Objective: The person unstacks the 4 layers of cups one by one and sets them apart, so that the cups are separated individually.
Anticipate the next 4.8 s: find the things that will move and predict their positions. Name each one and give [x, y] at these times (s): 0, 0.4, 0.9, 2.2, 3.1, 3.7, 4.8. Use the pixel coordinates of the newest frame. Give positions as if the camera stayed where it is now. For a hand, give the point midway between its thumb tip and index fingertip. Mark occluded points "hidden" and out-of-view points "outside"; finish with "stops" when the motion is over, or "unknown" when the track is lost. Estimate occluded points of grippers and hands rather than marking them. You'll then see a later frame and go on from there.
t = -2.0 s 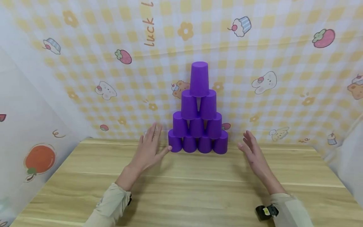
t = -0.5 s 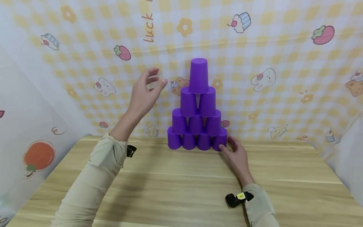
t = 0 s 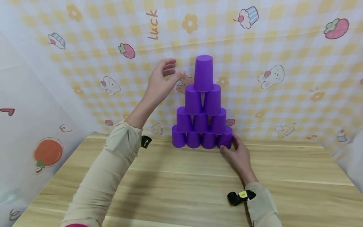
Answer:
purple plastic cup: [204, 73] [204, 73] [205, 73] [165, 68] [151, 94] [149, 107] [147, 126]
left hand: [178, 65] [191, 63] [204, 64] [161, 59] [147, 87] [145, 102] [141, 122]

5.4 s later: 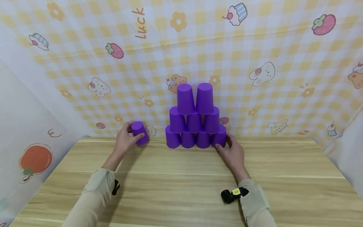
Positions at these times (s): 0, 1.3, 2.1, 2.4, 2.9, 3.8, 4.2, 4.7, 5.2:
purple plastic cup: [185, 99] [185, 99] [185, 99] [185, 99] [183, 97] [160, 96] [153, 98] [138, 102] [124, 110]
left hand: [136, 129] [134, 118] [172, 93] [182, 88] [180, 88] [155, 87] [147, 90] [131, 93] [116, 102]

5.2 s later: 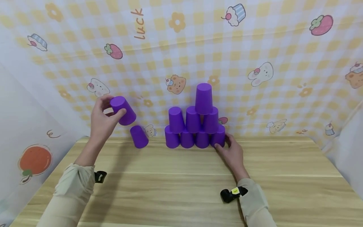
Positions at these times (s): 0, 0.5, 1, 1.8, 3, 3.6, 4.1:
purple plastic cup: [123, 110] [113, 120] [116, 130] [125, 139] stops
left hand: [116, 103] [106, 114] [108, 125] [116, 135] [111, 130] [135, 99] [163, 89]

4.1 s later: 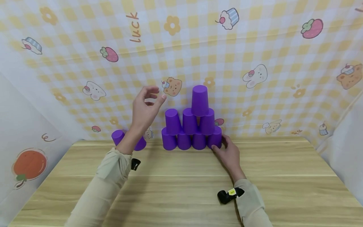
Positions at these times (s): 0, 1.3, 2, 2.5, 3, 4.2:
purple plastic cup: [200, 101] [200, 101] [200, 101] [198, 101] [185, 102] [170, 108]
left hand: [159, 92] [191, 86] [200, 90] [195, 90] [183, 91] [167, 98]

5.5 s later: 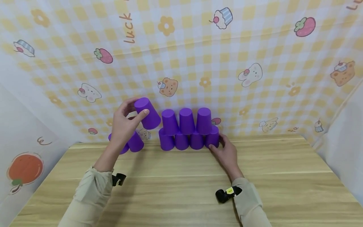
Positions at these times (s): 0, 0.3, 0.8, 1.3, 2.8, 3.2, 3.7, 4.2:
purple plastic cup: [147, 113] [142, 117] [137, 127] [140, 136] [143, 142] [141, 141] [141, 140] [139, 138]
left hand: [141, 104] [136, 108] [130, 119] [134, 130] [136, 137] [135, 136] [134, 134] [135, 126]

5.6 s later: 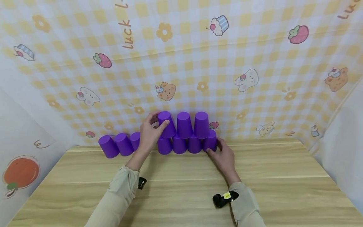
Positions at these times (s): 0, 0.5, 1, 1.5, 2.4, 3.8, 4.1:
purple plastic cup: [167, 125] [162, 124] [157, 128] [140, 126] [113, 143] [94, 154] [96, 153]
left hand: [162, 117] [157, 116] [151, 120] [132, 119] [105, 136] [83, 149] [85, 147]

